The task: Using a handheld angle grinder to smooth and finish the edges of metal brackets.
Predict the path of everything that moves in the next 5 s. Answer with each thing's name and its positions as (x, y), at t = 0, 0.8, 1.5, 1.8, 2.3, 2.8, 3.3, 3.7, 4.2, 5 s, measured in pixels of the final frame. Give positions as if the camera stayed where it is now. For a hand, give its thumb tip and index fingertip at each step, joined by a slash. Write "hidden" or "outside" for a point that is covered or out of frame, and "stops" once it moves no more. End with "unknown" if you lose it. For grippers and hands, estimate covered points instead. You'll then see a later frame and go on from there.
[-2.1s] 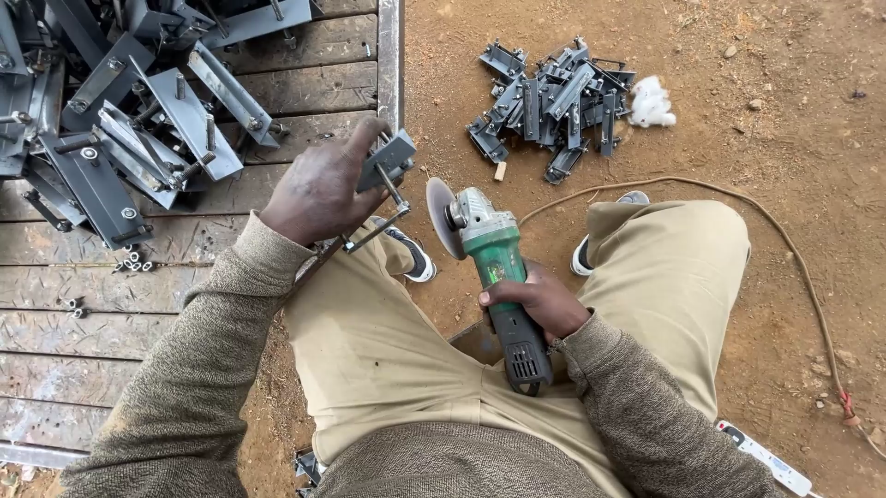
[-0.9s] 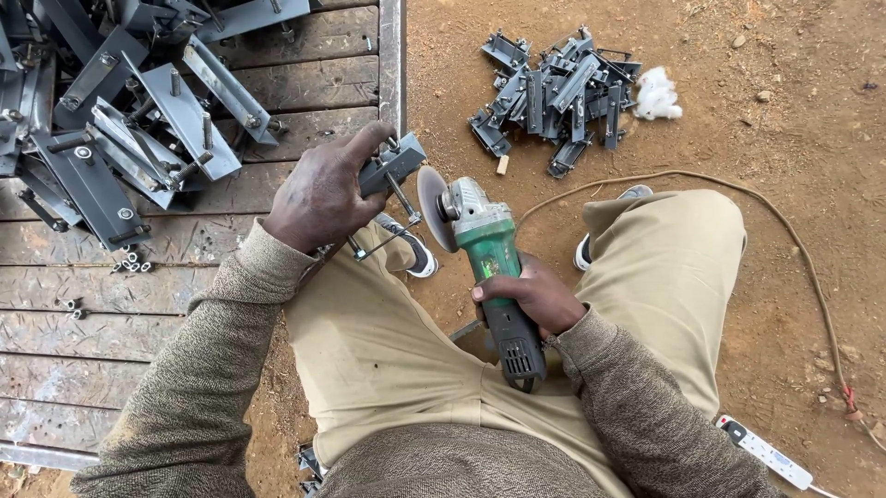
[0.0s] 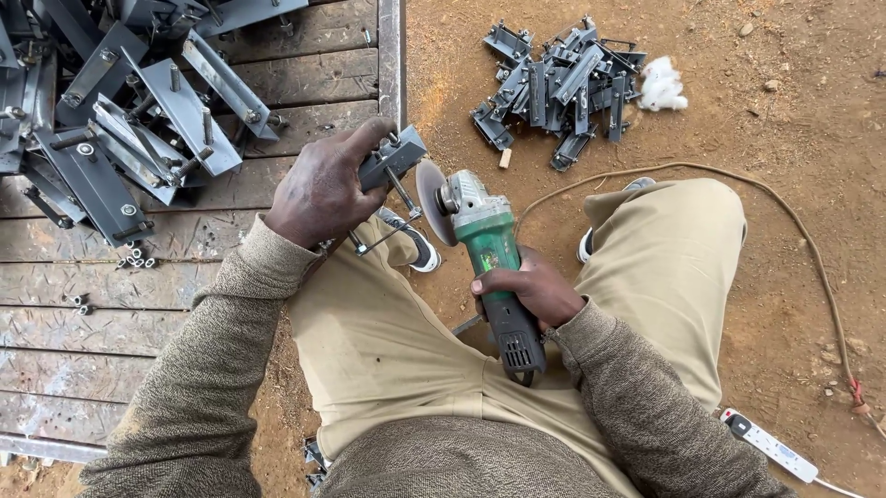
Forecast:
left hand: (387, 181)/(399, 126) (386, 186)/(400, 131) (387, 186)/(400, 133) (386, 185)/(403, 131) (386, 192)/(401, 140) (386, 192)/(403, 138) (386, 192)/(402, 140) (386, 193)/(407, 137) stops

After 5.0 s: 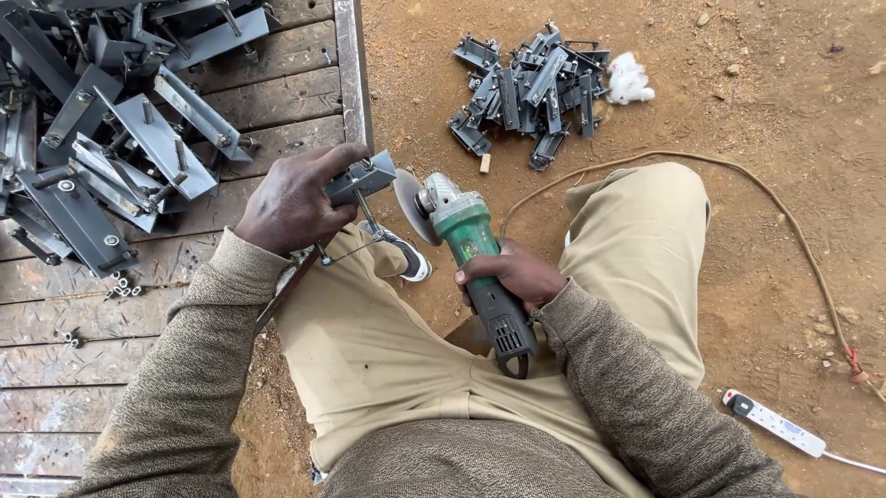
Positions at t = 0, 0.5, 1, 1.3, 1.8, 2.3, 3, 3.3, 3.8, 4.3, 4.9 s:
grey metal bracket with bolts: (360, 184) (359, 186) (343, 174) (326, 176) (322, 191) (332, 199) (328, 193) (331, 198) (344, 199) (351, 199) (352, 200)
left hand: (354, 203)/(374, 147) (354, 204)/(375, 150) (345, 185)/(340, 133) (358, 167)/(335, 122) (325, 147)/(323, 140) (347, 152)/(333, 146) (341, 145)/(328, 141) (344, 162)/(321, 144) (347, 172)/(333, 143) (356, 177)/(343, 144) (359, 176)/(346, 146)
right hand: (459, 280)/(461, 270) (459, 276)/(457, 269) (464, 270)/(473, 254) (462, 270)/(472, 255) (463, 274)/(473, 257) (454, 275)/(468, 253) (440, 284)/(453, 257) (448, 293)/(462, 268) stops

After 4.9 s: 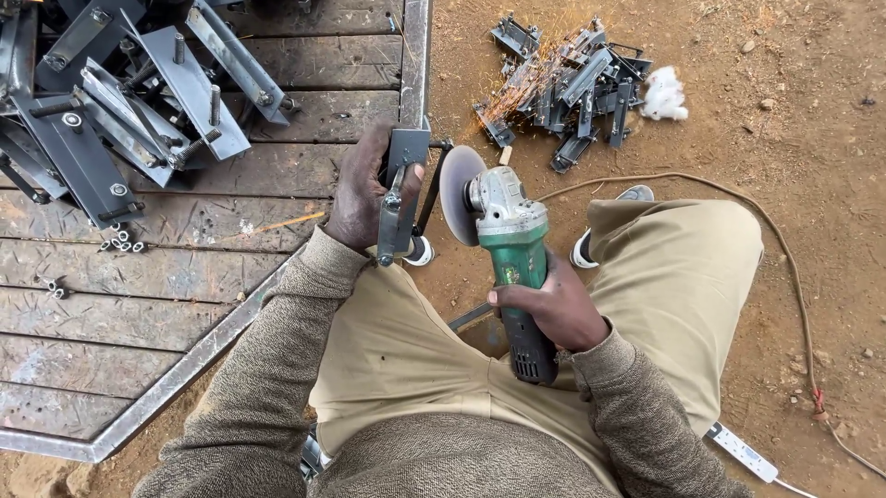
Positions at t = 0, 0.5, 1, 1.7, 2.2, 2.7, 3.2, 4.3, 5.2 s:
green angle grinder: (518, 264) (517, 264) (521, 257) (520, 256) (523, 260) (519, 260) (545, 259) (532, 257) (518, 236)
grey metal bracket with bolts: (403, 188) (406, 190) (404, 188) (404, 186) (407, 188) (406, 188) (413, 152) (393, 161) (397, 163)
left hand: (416, 164)/(407, 129) (418, 165)/(415, 133) (420, 167)/(423, 135) (415, 161)/(418, 134) (422, 163)/(424, 138) (423, 162)/(420, 139) (420, 154)/(428, 128) (392, 189)/(391, 125) (409, 190)/(401, 129)
right hand: (489, 295)/(500, 271) (488, 299)/(496, 276) (492, 289)/(504, 269) (485, 288)/(501, 264) (495, 285)/(513, 261) (490, 289)/(509, 266) (518, 279)/(527, 270) (500, 283)/(515, 263) (484, 259)/(500, 241)

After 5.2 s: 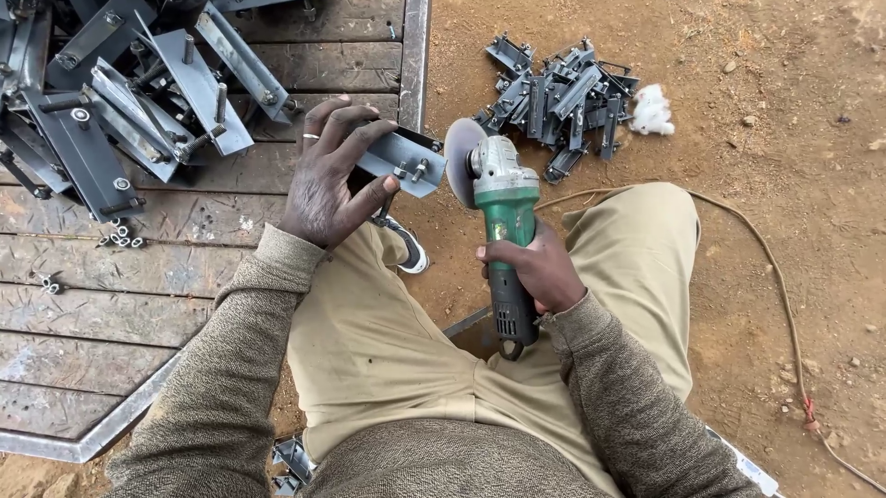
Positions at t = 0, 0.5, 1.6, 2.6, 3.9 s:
left hand: (404, 183)/(397, 126) (405, 185)/(398, 128) (404, 182)/(396, 127) (408, 188)/(399, 130) (352, 184)/(387, 165)
right hand: (476, 254)/(492, 239) (479, 252)/(496, 234) (478, 256)/(495, 238) (478, 256)/(495, 236) (496, 265)/(510, 252)

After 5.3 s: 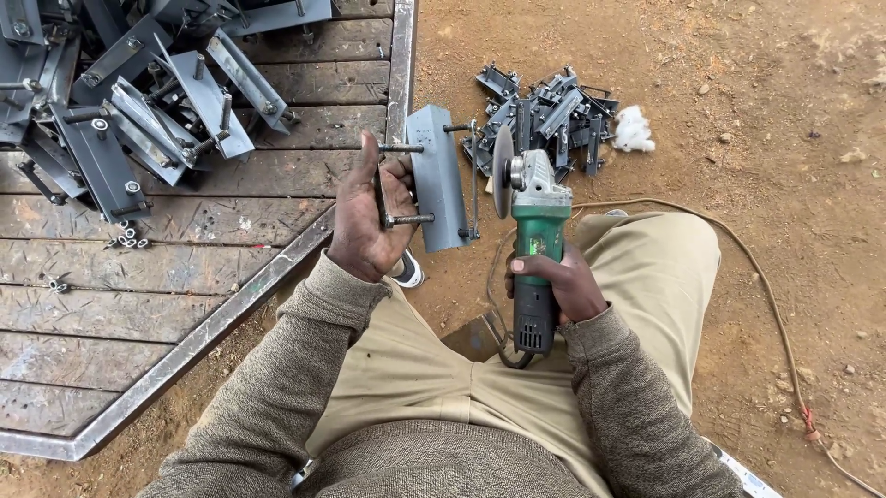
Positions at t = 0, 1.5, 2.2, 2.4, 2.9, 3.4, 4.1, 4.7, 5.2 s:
green angle grinder: (537, 241) (529, 224) (524, 225) (520, 228) (526, 224) (526, 223) (528, 222) (532, 222) (537, 222)
grey metal bracket with bolts: (436, 177) (458, 205) (456, 208) (451, 198) (456, 205) (457, 210) (461, 214) (460, 211) (457, 198)
left hand: (365, 131)/(428, 149) (463, 198)/(468, 189) (461, 206)/(468, 196) (456, 200)/(466, 188) (465, 205)/(472, 194) (464, 208)/(472, 199) (469, 214)/(478, 203) (465, 208)/(473, 200) (458, 198)/(464, 188)
right hand: (500, 267)/(512, 254) (505, 250)/(548, 231) (502, 251)/(542, 231) (502, 251)/(540, 231) (505, 248)/(544, 228) (506, 249)/(545, 227) (509, 250)/(548, 229) stops

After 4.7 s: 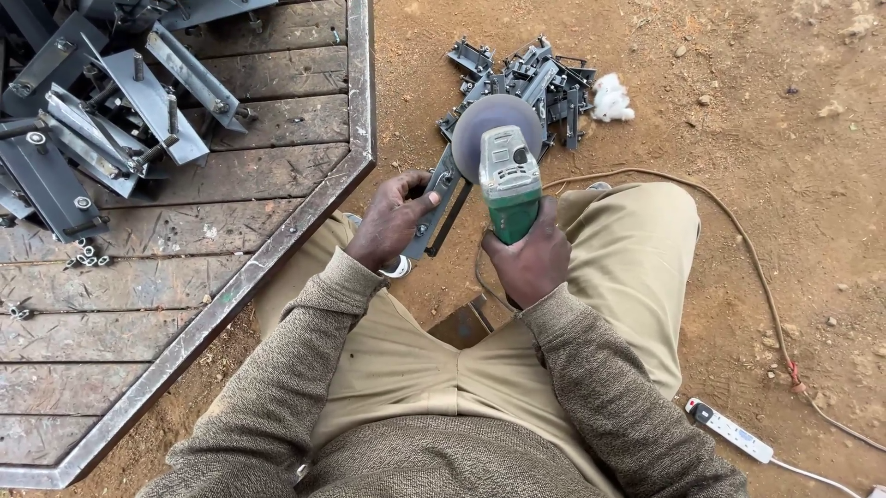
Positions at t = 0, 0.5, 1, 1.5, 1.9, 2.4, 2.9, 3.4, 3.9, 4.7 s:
green angle grinder: (512, 205) (517, 204) (568, 202) (597, 153) (604, 90) (611, 65) (612, 74) (609, 100) (607, 100) (616, 122)
grey metal bracket with bolts: (438, 199) (434, 186) (447, 171) (457, 128) (481, 88) (497, 83) (516, 62) (528, 56) (524, 65) (524, 65)
left hand: (442, 195)/(450, 187) (434, 186)/(440, 175) (433, 172)/(436, 158) (428, 113)/(435, 109) (476, 87)/(481, 90) (481, 81)/(475, 91) (500, 63)/(487, 68) (515, 67)/(509, 64) (523, 101)/(513, 103) (529, 107)/(531, 110)
right hand: (492, 235)/(531, 208) (495, 233)/(531, 210) (531, 208)/(559, 202) (557, 160)/(581, 156) (558, 98)/(578, 103) (572, 76)/(591, 84) (573, 76)/(590, 87) (580, 106)/(587, 110) (570, 102)/(587, 111) (580, 135)/(600, 141)

